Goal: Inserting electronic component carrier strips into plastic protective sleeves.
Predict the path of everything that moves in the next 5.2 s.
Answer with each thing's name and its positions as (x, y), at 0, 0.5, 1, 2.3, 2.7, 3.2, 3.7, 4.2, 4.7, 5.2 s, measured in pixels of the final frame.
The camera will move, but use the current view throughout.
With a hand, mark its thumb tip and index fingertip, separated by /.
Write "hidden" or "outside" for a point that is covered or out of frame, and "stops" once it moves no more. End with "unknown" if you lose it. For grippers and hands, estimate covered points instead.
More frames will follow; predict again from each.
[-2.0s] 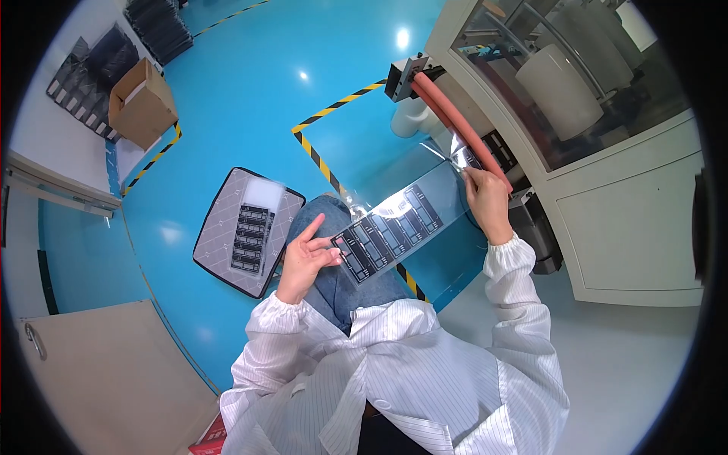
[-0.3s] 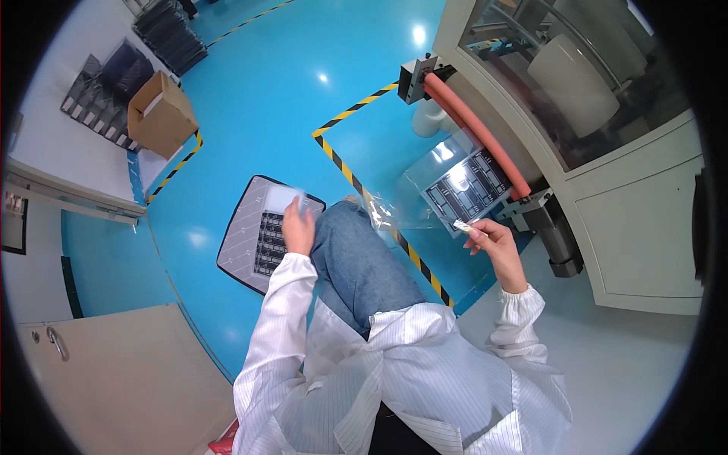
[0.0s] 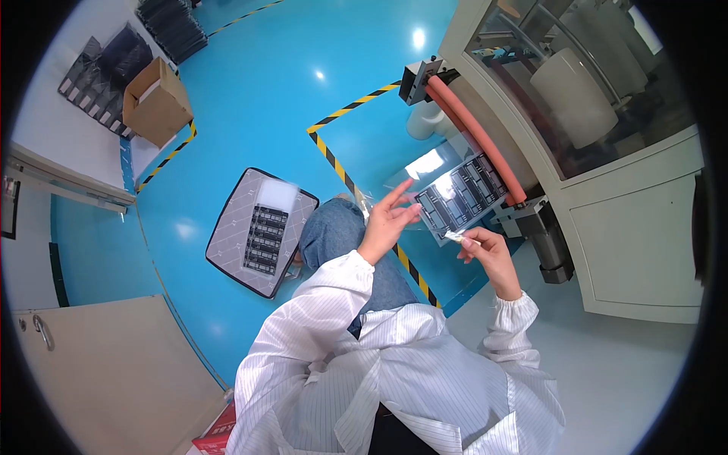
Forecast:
small white utility knife: (455, 237) (418, 205) (393, 215) (478, 170) (487, 216) (477, 242) (478, 238) (476, 228) (421, 196) (415, 200)
clear film sheet with black pattern: (461, 197) (457, 198) (443, 204) (414, 231) (400, 238) (268, 226) stops
clear film sheet with black pattern: hidden hidden hidden (481, 181) (481, 181) (481, 181) (481, 181) (465, 198) (447, 203) (438, 211)
left hand: (416, 210)/(410, 180) (409, 220)/(401, 183) (393, 229)/(386, 192) (355, 254)/(339, 217) (337, 263)/(329, 234) (247, 260)/(234, 251) (330, 219)/(325, 202) (430, 201)/(419, 170) (416, 214)/(407, 174) (402, 223)/(391, 184)
right hand: (465, 240)/(460, 242) (437, 210)/(429, 200) (420, 219)/(405, 209) (486, 178)/(485, 169) (498, 224)/(499, 222) (486, 244)/(485, 247) (486, 243)/(484, 243) (486, 234)/(481, 222) (441, 203)/(430, 194) (437, 206)/(424, 196)

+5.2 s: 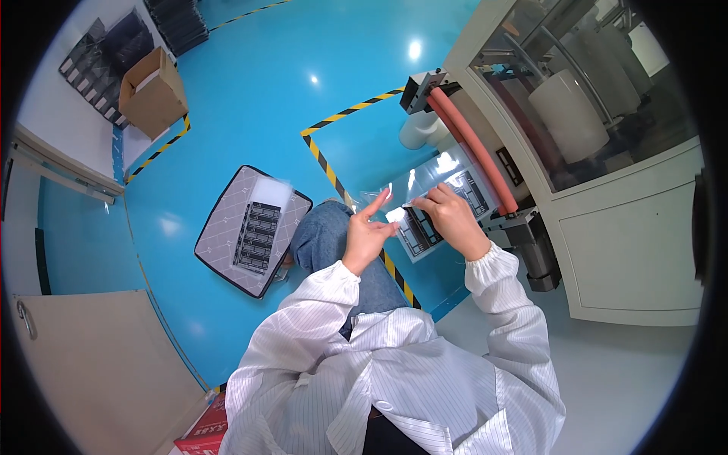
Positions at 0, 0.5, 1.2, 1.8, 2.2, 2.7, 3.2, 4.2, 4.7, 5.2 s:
small white utility knife: (409, 205) (461, 179) (478, 170) (467, 184) (474, 227) (465, 249) (448, 244) (443, 250) (402, 215) (378, 221)
clear film sheet with black pattern: (446, 210) (431, 220) (422, 227) (410, 238) (394, 242) (266, 220) (255, 221) (261, 226) stops
clear film sheet with black pattern: hidden hidden hidden (485, 183) (485, 183) (485, 183) (485, 183) (450, 204) (439, 213) (423, 220)
left hand: (396, 227)/(387, 189) (379, 236)/(367, 199) (358, 247)/(345, 210) (340, 257)/(334, 228) (322, 266)/(323, 244) (240, 263)/(233, 253) (269, 235)/(230, 220) (401, 220)/(402, 200) (392, 228)/(387, 196) (379, 238)/(376, 205)
right hand: (431, 212)/(419, 201) (480, 189)/(469, 176) (494, 182)/(488, 168) (476, 191)/(475, 186) (483, 234)/(483, 228) (473, 250)/(472, 252) (458, 247)/(456, 242) (451, 252)/(446, 250) (421, 219)/(415, 209) (400, 230)/(388, 219)

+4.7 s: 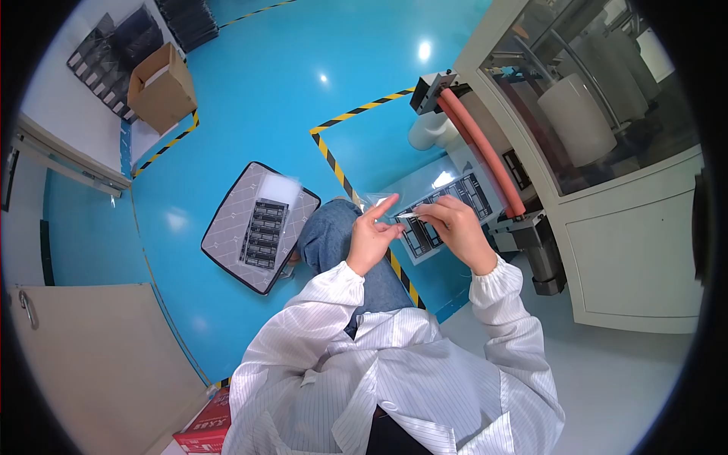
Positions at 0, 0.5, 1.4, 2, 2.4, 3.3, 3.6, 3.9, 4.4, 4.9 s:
small white utility knife: (408, 215) (385, 221) (476, 173) (483, 256) (475, 247) (472, 241) (435, 206) (418, 203) (397, 216) (438, 191)
clear film sheet with black pattern: (446, 213) (429, 220) (415, 232) (357, 228) (266, 222) stops
clear film sheet with black pattern: hidden hidden hidden (478, 193) (478, 193) (478, 193) (464, 204) (455, 206) (444, 213) (430, 226)
left hand: (398, 228)/(394, 195) (385, 237)/(383, 205) (355, 251)/(348, 222) (299, 254)/(297, 240) (238, 257)/(225, 251) (420, 204)/(412, 178) (417, 208)/(412, 175) (408, 212)/(406, 178) (393, 221)/(389, 188) (379, 230)/(367, 191)
right hand: (427, 219)/(422, 209) (406, 229)/(394, 218) (489, 182)/(487, 175) (496, 257)/(496, 256) (485, 249)/(482, 254) (482, 247)/(479, 235) (456, 210)/(451, 201) (439, 208)/(432, 199) (423, 221)/(411, 211) (460, 200)/(448, 189)

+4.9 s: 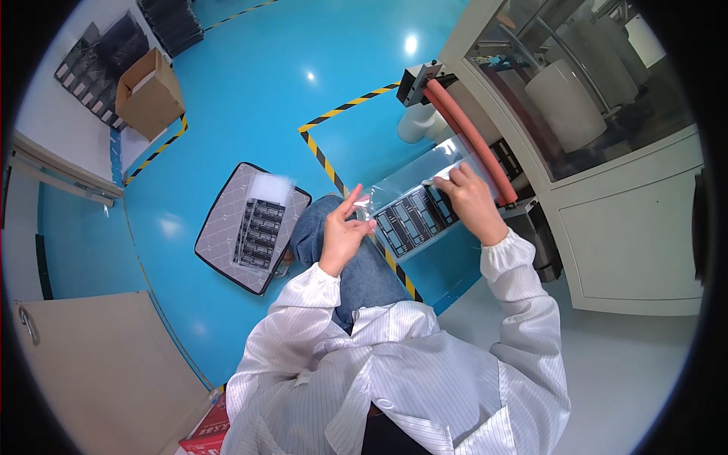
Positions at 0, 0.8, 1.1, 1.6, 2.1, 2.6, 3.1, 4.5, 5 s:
small white utility knife: (430, 182) (481, 164) (471, 173) (481, 234) (468, 244) (470, 247) (464, 242) (405, 219) (368, 221)
clear film sheet with black pattern: (422, 216) (412, 222) (406, 228) (382, 241) (262, 220) (261, 223) (258, 230) (265, 223) (265, 223)
clear film sheet with black pattern: hidden hidden (481, 179) (481, 179) (481, 179) (481, 179) (481, 179) (417, 213) (403, 220)
left hand: (372, 224)/(358, 185) (348, 237)/(331, 205) (338, 243)/(325, 213) (311, 257)/(306, 235) (232, 261)/(222, 251) (275, 259)/(237, 236) (266, 281)/(229, 257) (379, 226)/(374, 197) (368, 237)/(364, 206)
right hand: (453, 190)/(440, 180) (495, 173)/(492, 163) (480, 178)/(480, 175) (492, 235)/(492, 235) (477, 245)/(476, 252) (481, 248)/(479, 256) (474, 244)/(472, 251) (425, 223)/(418, 212) (393, 227)/(379, 214)

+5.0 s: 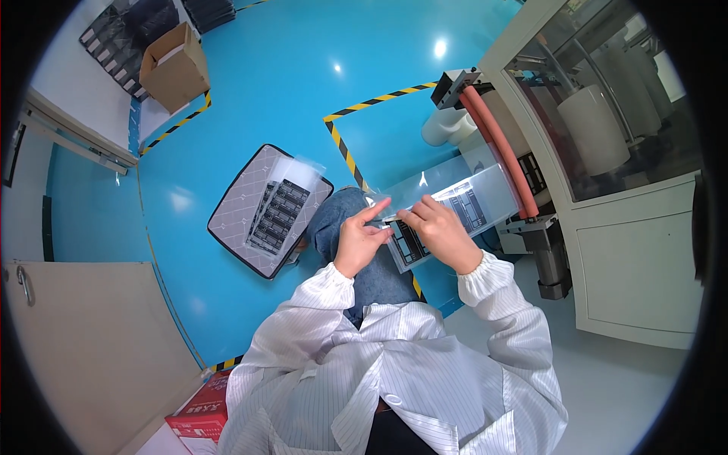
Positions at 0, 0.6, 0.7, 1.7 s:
small white utility knife: (394, 217) (492, 171) (493, 171) (482, 235)
clear film sheet with black pattern: (444, 218) (441, 226) (441, 225) (434, 236)
left hand: (390, 233)/(390, 202) (368, 243)/(359, 209) (366, 244)/(357, 210) (326, 257)/(325, 235)
right hand: (417, 226)/(405, 212) (501, 190)/(492, 175) (506, 189)/(497, 174) (495, 244)/(494, 246)

